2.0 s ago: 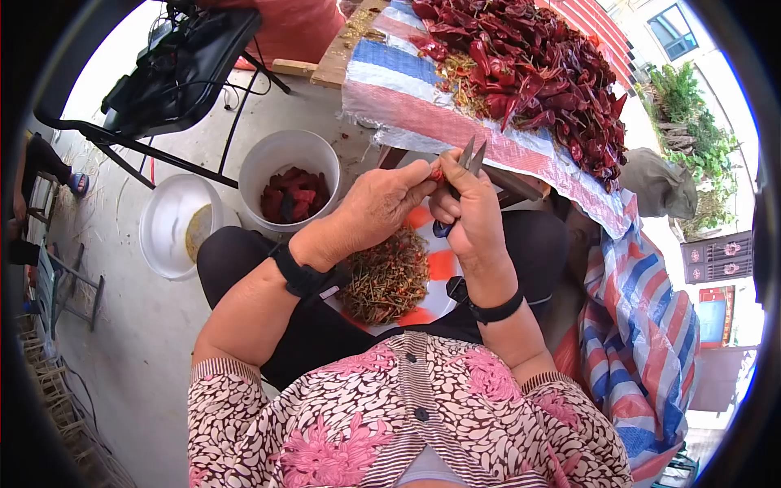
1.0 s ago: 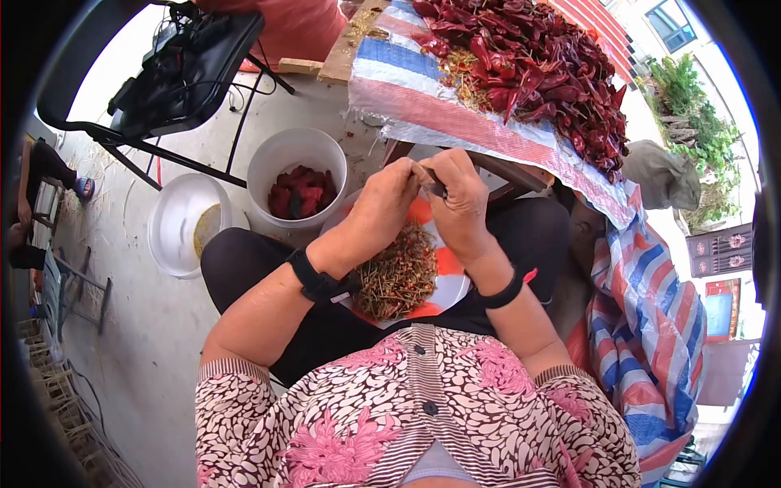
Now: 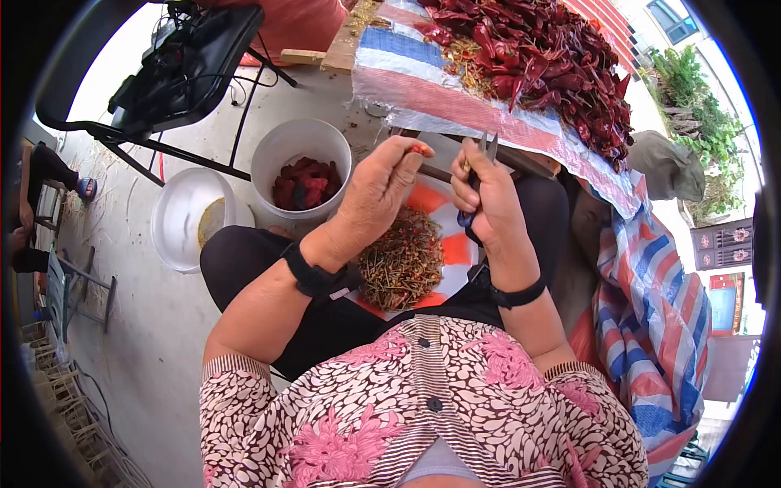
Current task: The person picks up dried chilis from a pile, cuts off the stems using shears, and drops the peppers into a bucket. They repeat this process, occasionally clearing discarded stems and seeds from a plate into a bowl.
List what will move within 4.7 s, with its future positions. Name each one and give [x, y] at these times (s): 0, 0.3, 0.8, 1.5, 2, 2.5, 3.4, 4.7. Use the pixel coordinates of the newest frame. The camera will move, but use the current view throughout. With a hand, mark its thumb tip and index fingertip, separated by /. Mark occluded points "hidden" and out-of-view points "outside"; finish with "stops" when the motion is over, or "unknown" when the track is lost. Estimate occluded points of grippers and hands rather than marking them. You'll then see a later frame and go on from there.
metal shears with blue handles: [478, 171] [439, 220] [485, 175] [511, 113] [486, 140] [493, 143] [490, 101] [484, 132]
dried red chili: [421, 150] [396, 144] [324, 117] hidden hidden hidden hidden hidden
dried red chili: hidden hidden hidden [495, 98] [442, 113] [440, 121] [453, 123] [460, 160]
left hand: [419, 162]/[431, 157] [391, 146]/[416, 134] [323, 121]/[328, 100] [444, 119]/[451, 114] [453, 125]/[449, 112] [445, 132]/[442, 123] [455, 132]/[449, 133] [464, 158]/[454, 187]
right hand: [471, 143]/[465, 162] [430, 218]/[445, 215] [474, 181]/[480, 173] [489, 112]/[489, 113] [484, 147]/[479, 141] [473, 144]/[477, 129] [482, 83]/[478, 112] [479, 124]/[490, 155]

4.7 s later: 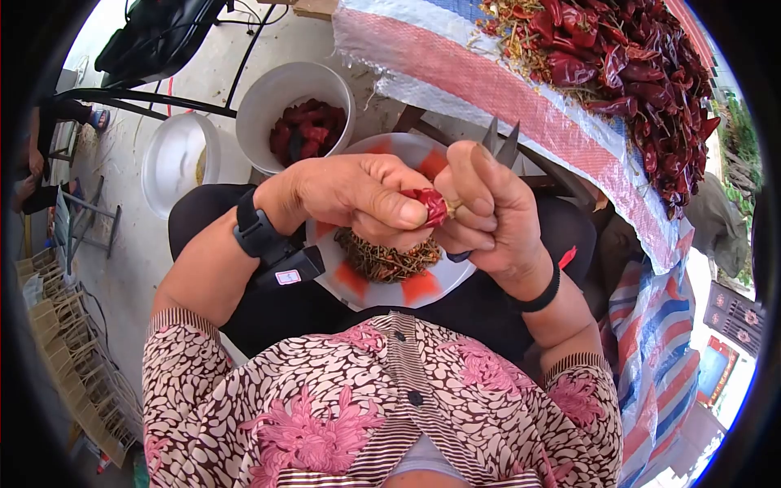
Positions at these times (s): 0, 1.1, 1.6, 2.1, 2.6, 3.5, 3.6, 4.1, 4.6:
metal shears with blue handles: [491, 161] [497, 99] [541, 69] [437, 204] [591, 88] [529, 112] [522, 113] [493, 124] [504, 114]
dried red chili: [427, 206] [437, 101] [453, 84] hidden hidden hidden hidden hidden hidden
wide dried red chili: [570, 70] [570, 70] [570, 70] [570, 70] [566, 70] [483, 91] [478, 93] [444, 103] [440, 103]
left hand: [429, 212]/[408, 244] [439, 85]/[448, 104] [457, 68]/[464, 95] [321, 126]/[328, 113] [397, 170]/[405, 155] [479, 134]/[489, 50] [477, 131]/[485, 55] [456, 127]/[451, 95] [448, 105]/[441, 102]
right hand: [484, 144]/[489, 204] [475, 71]/[462, 113] [550, 49]/[532, 92] [438, 213]/[436, 197] [588, 95]/[591, 69] [485, 108]/[502, 62] [479, 113]/[489, 65] [457, 120]/[451, 76] [471, 108]/[463, 95]

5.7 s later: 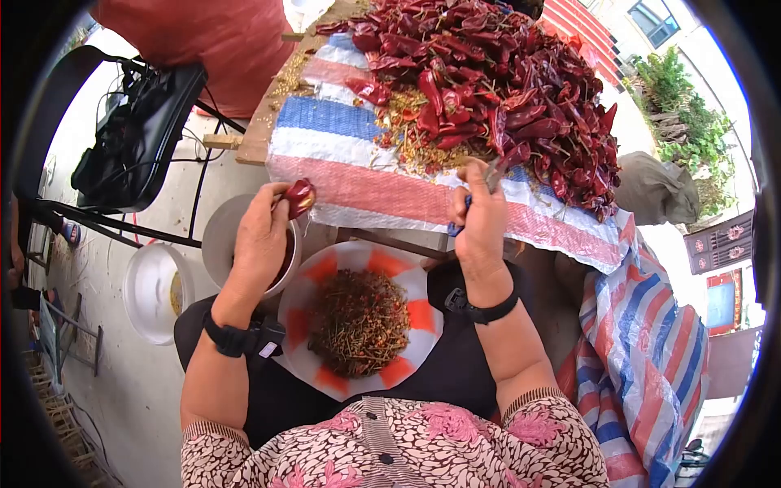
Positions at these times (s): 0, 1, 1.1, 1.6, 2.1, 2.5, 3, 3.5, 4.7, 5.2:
metal shears with blue handles: [486, 183] [490, 178] [492, 177] [338, 272] [358, 240] [388, 221] [360, 249] [369, 240] [377, 240] [391, 224]
long dried red chili: [516, 155] [500, 122] [508, 119] [311, 235] [322, 216] [341, 225] [349, 246] [363, 270] [353, 226] [359, 233]
left hand: [285, 204]/[285, 189] [183, 199]/[183, 191] [181, 201]/[182, 192] [264, 216]/[305, 199] [301, 223]/[320, 203] [333, 234]/[345, 222] [339, 228]/[351, 235] [348, 264]/[361, 276] [347, 224]/[352, 232] [339, 228]/[340, 238]
right hand: [475, 167]/[469, 165] [498, 138]/[490, 135] [501, 139]/[494, 136] [321, 277]/[315, 275] [332, 247]/[339, 240] [366, 212]/[347, 207] [349, 233]/[341, 221] [355, 229]/[358, 254] [348, 228]/[357, 237] [368, 209]/[372, 235]

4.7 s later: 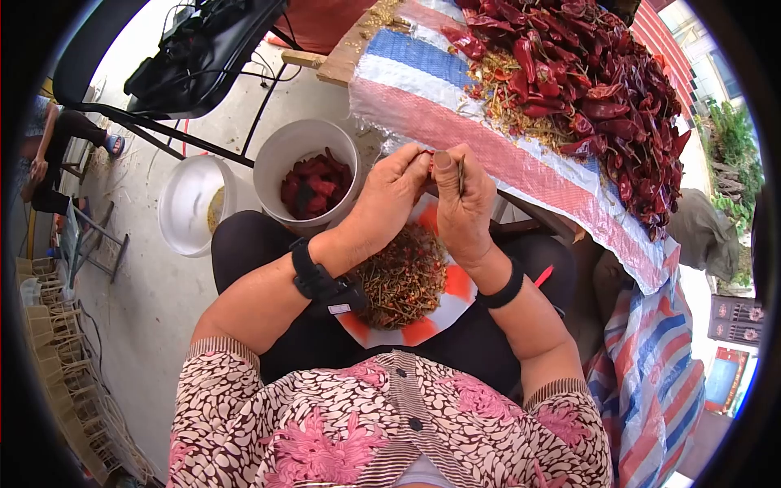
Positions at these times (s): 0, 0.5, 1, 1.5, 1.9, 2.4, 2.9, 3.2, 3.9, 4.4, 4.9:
metal shears with blue handles: [461, 178] [485, 162] [497, 176] [457, 239] [471, 229] [494, 214] [524, 192] [480, 229] [454, 197] [474, 215] [468, 240]
long dried red chili: [430, 165] [428, 170] [417, 236] [328, 168] hidden hidden hidden hidden hidden hidden hidden
dried red chili: [583, 148] [583, 148] [583, 148] [583, 148] [583, 148] [590, 150] [449, 210] [406, 211] [410, 219] [412, 247] hidden
left hand: [431, 156]/[434, 165] [427, 155]/[425, 165] [427, 223]/[426, 241] [332, 176]/[329, 163] [347, 195]/[344, 180] [378, 214]/[381, 195] [437, 238]/[461, 179] [407, 237]/[432, 218] [408, 248]/[421, 261] [404, 282]/[430, 267] [309, 195]/[315, 162]
right hand: [435, 157]/[439, 171] [465, 140]/[460, 169] [488, 157]/[476, 194] [434, 247]/[440, 252] [619, 146]/[618, 150] [623, 146]/[620, 150] [484, 187]/[483, 184] [435, 213]/[432, 204] [426, 165]/[424, 199] [475, 180]/[445, 209] [449, 247]/[463, 240]

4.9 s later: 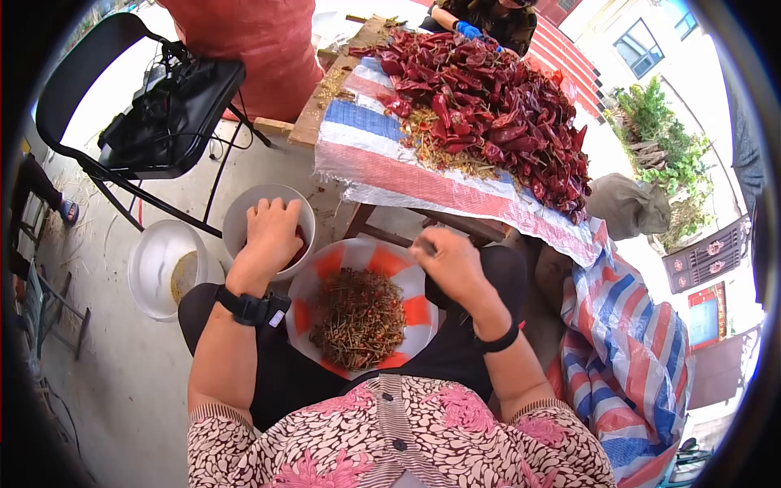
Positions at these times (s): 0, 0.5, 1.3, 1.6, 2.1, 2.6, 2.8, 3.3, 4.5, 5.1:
metal shears with blue handles: [426, 245] [467, 114] [406, 194] [390, 216] [432, 204] [471, 167] [477, 139] [468, 163] [406, 240] [467, 146]
dark dried red chili: hidden hidden hidden hidden hidden hidden [457, 142] [433, 156] [383, 223] hidden
left hand: [294, 236]/[297, 208] [337, 249]/[338, 230] [376, 207]/[386, 208] [375, 212]/[380, 221] [367, 222]/[368, 215] [316, 232]/[320, 210] [324, 240]/[329, 221] [372, 212]/[377, 180] [390, 242]/[392, 209] [296, 234]/[289, 202]
right hand: [414, 252]/[422, 247] [461, 116]/[466, 109] [377, 195]/[374, 197] [371, 203]/[373, 199] [426, 184]/[415, 192] [463, 170]/[468, 161] [473, 145]/[475, 133] [452, 163]/[450, 161] [395, 224]/[388, 225] [468, 154]/[467, 137]

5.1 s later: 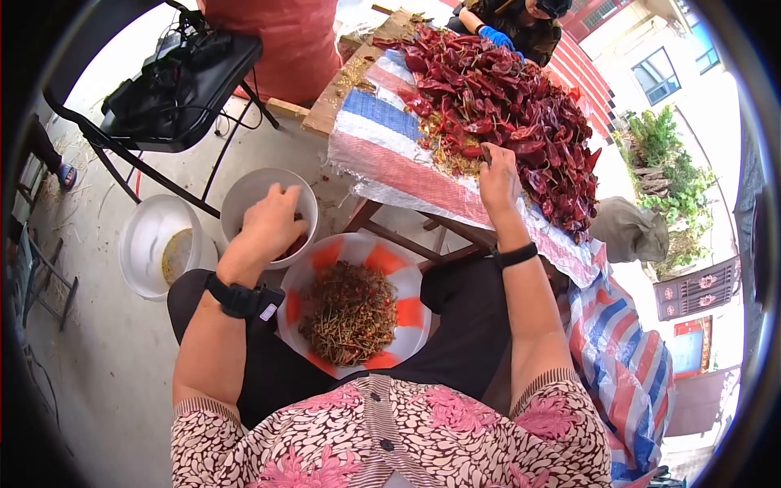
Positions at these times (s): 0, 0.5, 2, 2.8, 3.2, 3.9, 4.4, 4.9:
metal shears with blue handles: [486, 155] [513, 144] [468, 138] [507, 155] [431, 202] [391, 223] [445, 227] [442, 257]
dried red chili: hidden hidden hidden [471, 141] [390, 205] [371, 199] [387, 222] [384, 216]
left hand: [300, 227]/[296, 192] [341, 216]/[347, 195] [302, 243]/[301, 222] [348, 230]/[350, 206] [392, 226]/[397, 186] [378, 206]/[375, 206] [392, 233]/[400, 235] [385, 231]/[404, 206]
right hand: [486, 164]/[487, 146] [496, 135]/[499, 128] [454, 141]/[470, 138] [488, 142]/[485, 140] [412, 192]/[407, 191] [386, 210]/[388, 206] [436, 207]/[423, 220] [433, 269]/[429, 258]

